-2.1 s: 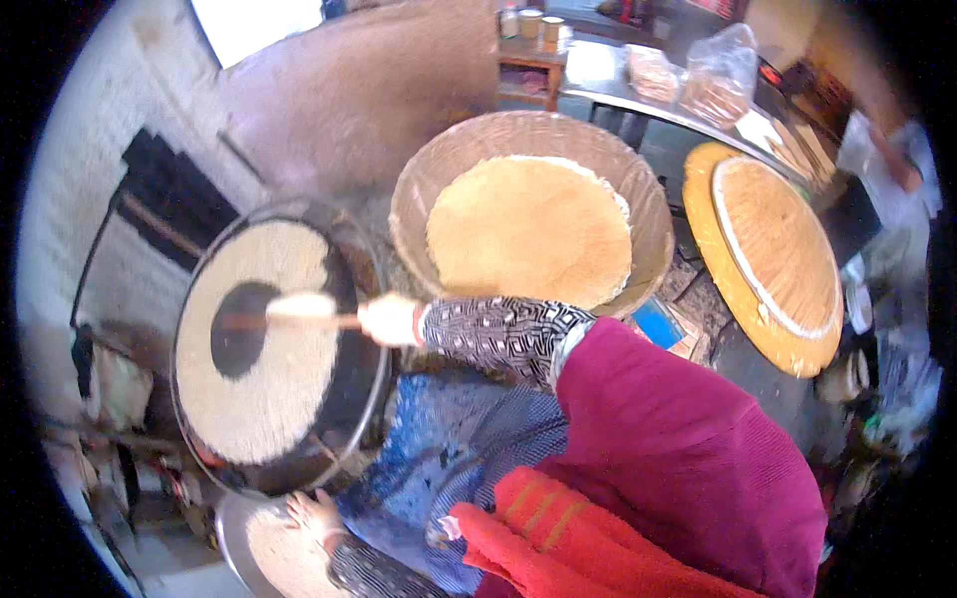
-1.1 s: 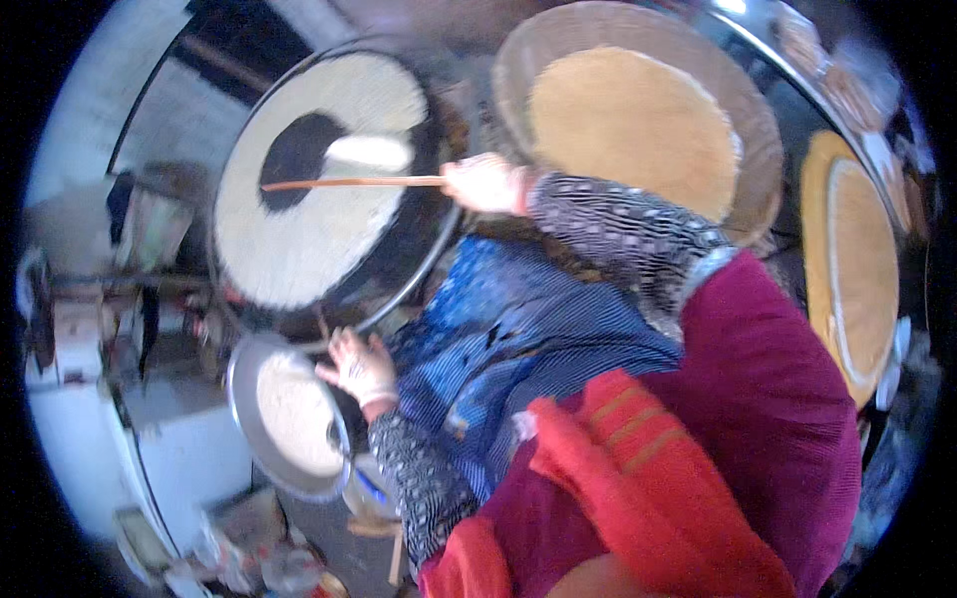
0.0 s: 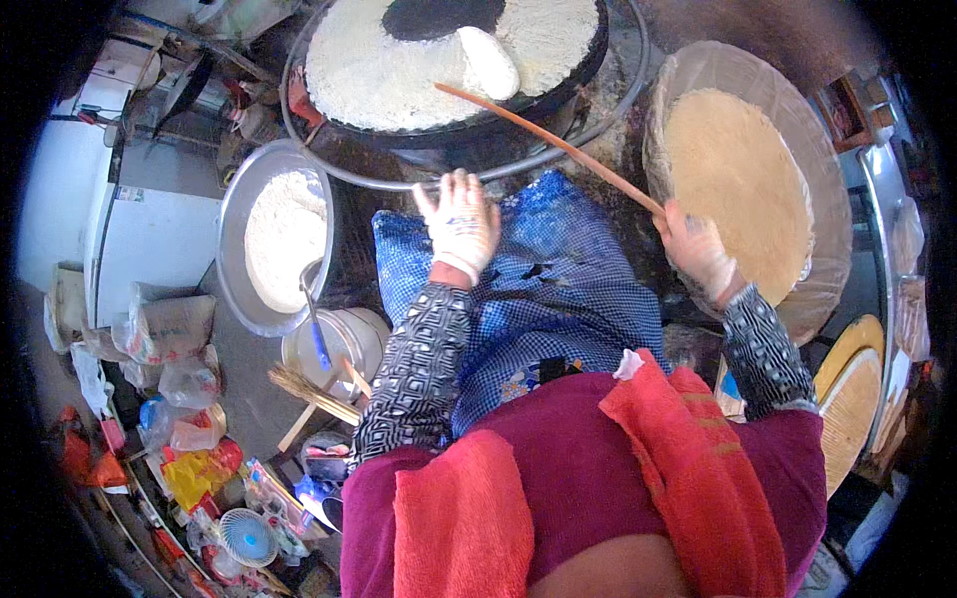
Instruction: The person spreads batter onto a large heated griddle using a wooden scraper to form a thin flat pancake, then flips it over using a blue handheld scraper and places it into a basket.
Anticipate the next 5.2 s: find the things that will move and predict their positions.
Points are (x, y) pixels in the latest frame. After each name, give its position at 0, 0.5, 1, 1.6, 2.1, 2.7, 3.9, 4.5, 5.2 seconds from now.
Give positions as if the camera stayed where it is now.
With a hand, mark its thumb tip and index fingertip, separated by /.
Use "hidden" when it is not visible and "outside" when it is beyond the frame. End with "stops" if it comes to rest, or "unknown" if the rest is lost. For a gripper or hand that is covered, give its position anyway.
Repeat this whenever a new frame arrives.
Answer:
short wooden spreading stick: (562, 144) (501, 69) (518, 39) (519, 35) (534, 40) (529, 36) (545, 45) (538, 49) (526, 36)
round rotating griddle with metal ring: (456, 52) (452, 48) (443, 55) (440, 49) (442, 50) (457, 36) (475, 42) (481, 40) (450, 50)
large thin pale pancake: (449, 48) (451, 46) (437, 43) (432, 37) (438, 37) (453, 22) (464, 26) (469, 24) (442, 38)
white lump of dough: (487, 61) (487, 61) (462, 27) (460, 25) (467, 17) (470, 7) (492, 2) (486, 7) (471, 4)
left hand: (491, 207)/(469, 176) (479, 201)/(455, 176) (425, 193)/(404, 175) (447, 173)/(426, 153) (475, 194)/(457, 171) (398, 193)/(376, 175) (375, 203)/(359, 185) (448, 218)/(427, 188) (361, 210)/(339, 183)
right hand: (658, 224)/(668, 212) (594, 116)/(607, 117) (606, 94)/(616, 87) (603, 90)/(617, 86) (614, 91)/(627, 88) (615, 91)/(626, 90) (605, 96)/(612, 98) (600, 103)/(607, 102) (586, 83)/(596, 85)

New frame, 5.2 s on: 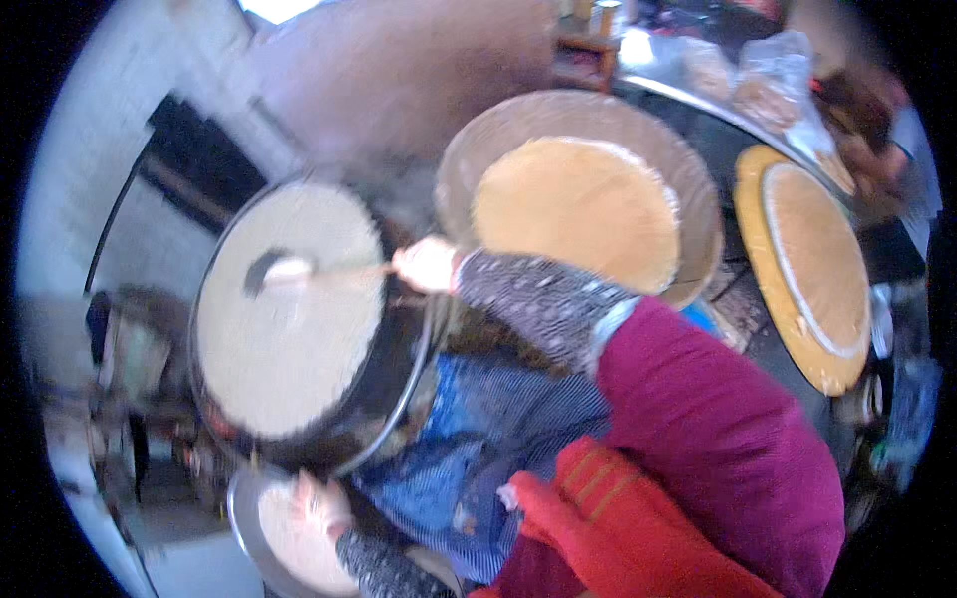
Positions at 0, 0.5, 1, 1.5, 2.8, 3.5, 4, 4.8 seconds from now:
short wooden spreading stick: (338, 274) (359, 313) (337, 259) (381, 262) (365, 339) (365, 378) (395, 372) (394, 314)
metal ladle with blue handle: (357, 566) (357, 566) (357, 566) hidden (358, 561) (277, 508) (288, 360) (265, 483)
white lump of dough: (287, 272) (305, 255) (305, 255) (305, 255) (305, 255) (270, 322) (298, 304) (242, 439)
left hand: (334, 479)/(304, 469) (404, 431)/(384, 430) (338, 470)/(336, 469) (327, 468)/(323, 466) (396, 568)/(370, 566) (322, 527)/(298, 519) (324, 375)/(291, 367) (283, 519)/(288, 489)
right hand: (403, 273)/(412, 266) (447, 294)/(456, 283) (397, 266)/(425, 269) (432, 296)/(425, 284) (387, 371)/(379, 354) (419, 404)/(406, 392) (462, 425)/(448, 413) (470, 316)/(460, 315)

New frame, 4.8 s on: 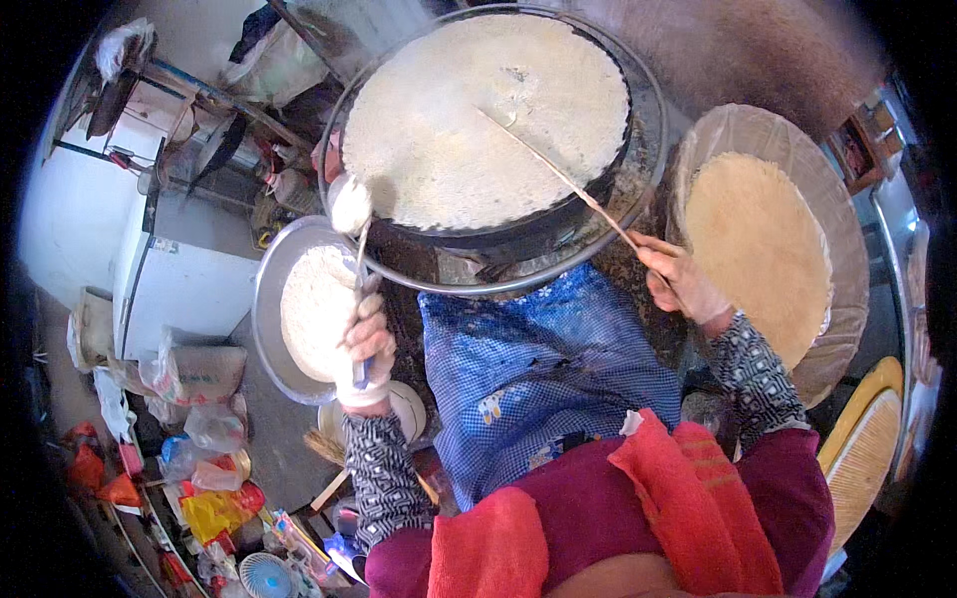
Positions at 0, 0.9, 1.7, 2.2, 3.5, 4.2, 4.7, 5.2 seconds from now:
short wooden spreading stick: (586, 197) (568, 114) (534, 156) (486, 198) (509, 167) (608, 71) (469, 327) (374, 467)
long wide wooden scraper: (428, 490) (428, 490) (428, 490) (428, 490) (428, 490) (428, 490) (428, 490) (411, 481)
metal ladle with blue handle: (360, 262) (353, 349) stops
left hand: (350, 303)/(375, 278) (371, 303)/(348, 276) (569, 343)/(567, 307) (449, 297)/(443, 271) (535, 287)/(529, 272) (396, 260)/(400, 262) (581, 304)/(576, 294) (584, 385)/(582, 369)
right hand: (649, 252)/(634, 242) (613, 172)/(610, 148) (578, 242)/(574, 215) (525, 238)/(511, 225) (588, 224)/(572, 197) (644, 116)/(637, 100) (620, 388)/(593, 351) (434, 472)/(433, 467)

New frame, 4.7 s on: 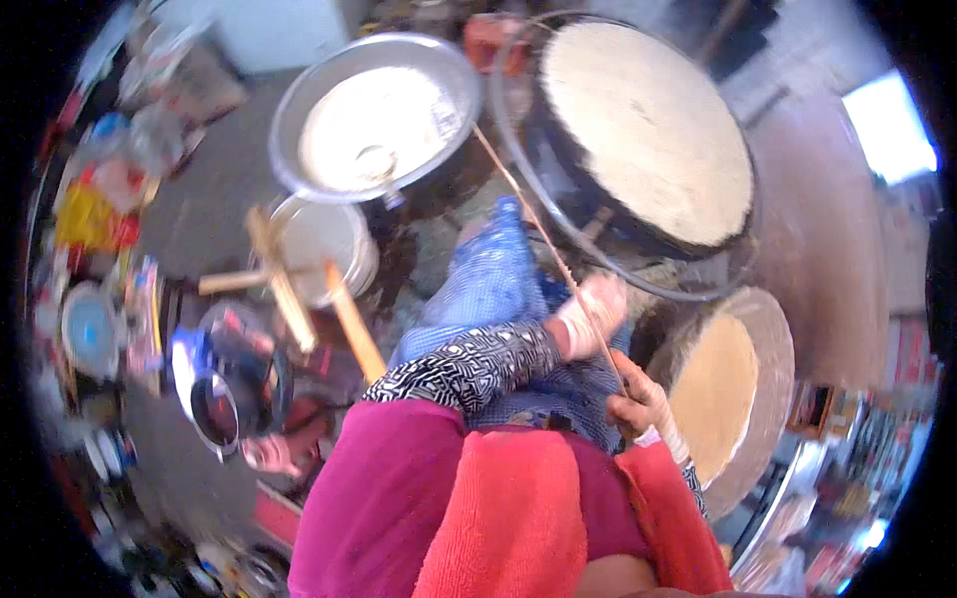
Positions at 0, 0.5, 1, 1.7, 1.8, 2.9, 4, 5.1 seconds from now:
short wooden spreading stick: (553, 254) (316, 312) stops
long wide wooden scraper: (357, 332) (345, 356) (504, 367) (680, 239) (694, 257) (545, 182) (585, 197) (598, 210)
left hand: (605, 313)/(605, 303) (556, 376)/(559, 363) (547, 365)/(549, 354) (653, 300)/(677, 266) (663, 304)/(689, 268) (497, 170)/(510, 113) (530, 175)/(549, 129) (560, 200)/(574, 149)
right hand: (610, 396)/(611, 353) (375, 358)/(369, 352) (739, 445)/(693, 469) (608, 385)/(604, 383) (608, 398)/(613, 384) (548, 293)/(561, 257) (573, 315)/(571, 285) (588, 336)/(588, 309)

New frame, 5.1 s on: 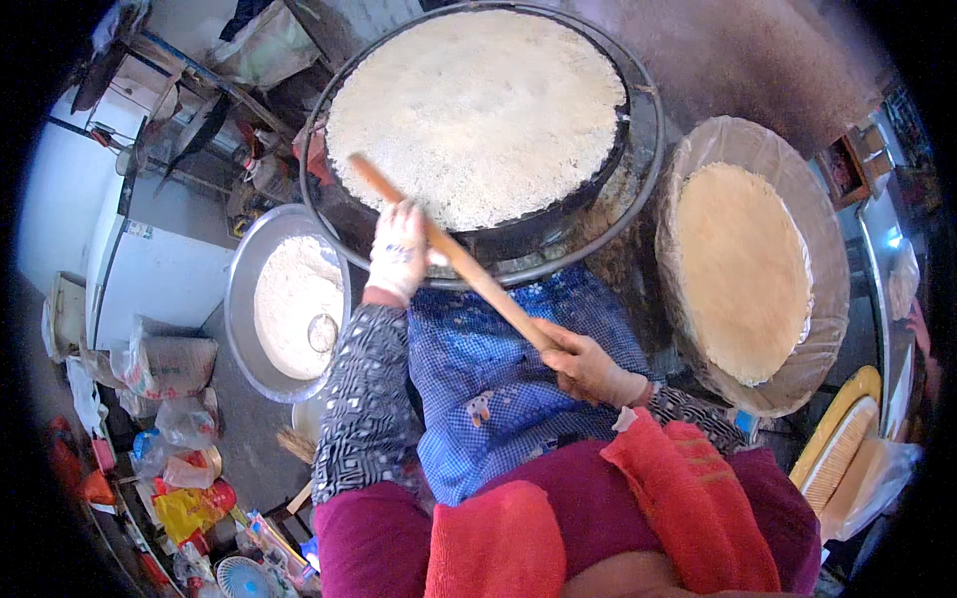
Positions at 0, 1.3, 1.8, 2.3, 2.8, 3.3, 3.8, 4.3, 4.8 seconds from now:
long wide wooden scraper: (458, 259) (574, 229) (451, 235) (564, 228) (513, 172) (444, 264) (540, 167) (417, 423) hidden
left hand: (450, 251)/(421, 203) (575, 210)/(573, 155) (430, 202)/(416, 158) (579, 241)/(561, 169) (477, 143)/(460, 115) (387, 279)/(357, 248) (546, 288)/(528, 278) (512, 331)/(499, 310) (429, 339)/(399, 323)
right hand: (551, 355)/(541, 323) (625, 343)/(619, 319) (529, 295)/(519, 271) (617, 375)/(627, 341) (554, 222)/(545, 207) (556, 332)/(552, 303) (619, 265)/(611, 237) (433, 472)/(392, 438) (687, 417)/(689, 418)

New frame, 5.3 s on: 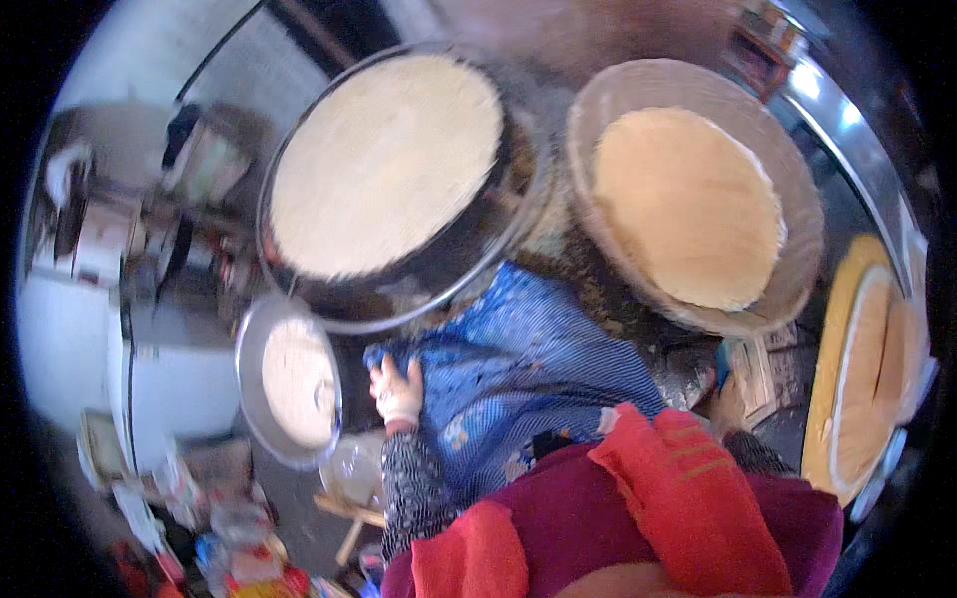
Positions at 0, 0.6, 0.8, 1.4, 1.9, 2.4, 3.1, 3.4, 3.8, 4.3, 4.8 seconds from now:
blue handheld scraper: (653, 341) (438, 289) (444, 264) (452, 258) (424, 265) (426, 249) (408, 249) (396, 254) (373, 248) (366, 262) (347, 265)
round rotating griddle with metal ring: (392, 175) (392, 175) (392, 175) (389, 193) (374, 191) (374, 191) (374, 191) (374, 191) (374, 191) (369, 193) (362, 192)
large thin pale pancake: (386, 164) (386, 164) (386, 164) (388, 184) (385, 171) (389, 177) (390, 157) (384, 145) (384, 146) stops
left hand: (413, 364)/(383, 355) (411, 373)/(387, 371) (413, 376)/(386, 371) (339, 337)/(339, 328) (590, 364)/(591, 354) (437, 368)/(403, 356) (437, 372)/(405, 360) (436, 375)/(407, 365) (324, 364)/(308, 350) (433, 326)/(431, 332) (356, 340)/(343, 327)
right hand: (711, 390)/(730, 377) (462, 258)/(444, 261) (468, 247)/(454, 245) (467, 232)/(458, 230) (440, 237)/(434, 236) (447, 223)/(437, 221) (426, 220)/(421, 216) (420, 232)/(409, 231) (405, 231)/(391, 231) (395, 242)/(381, 241) (372, 255)/(367, 246)

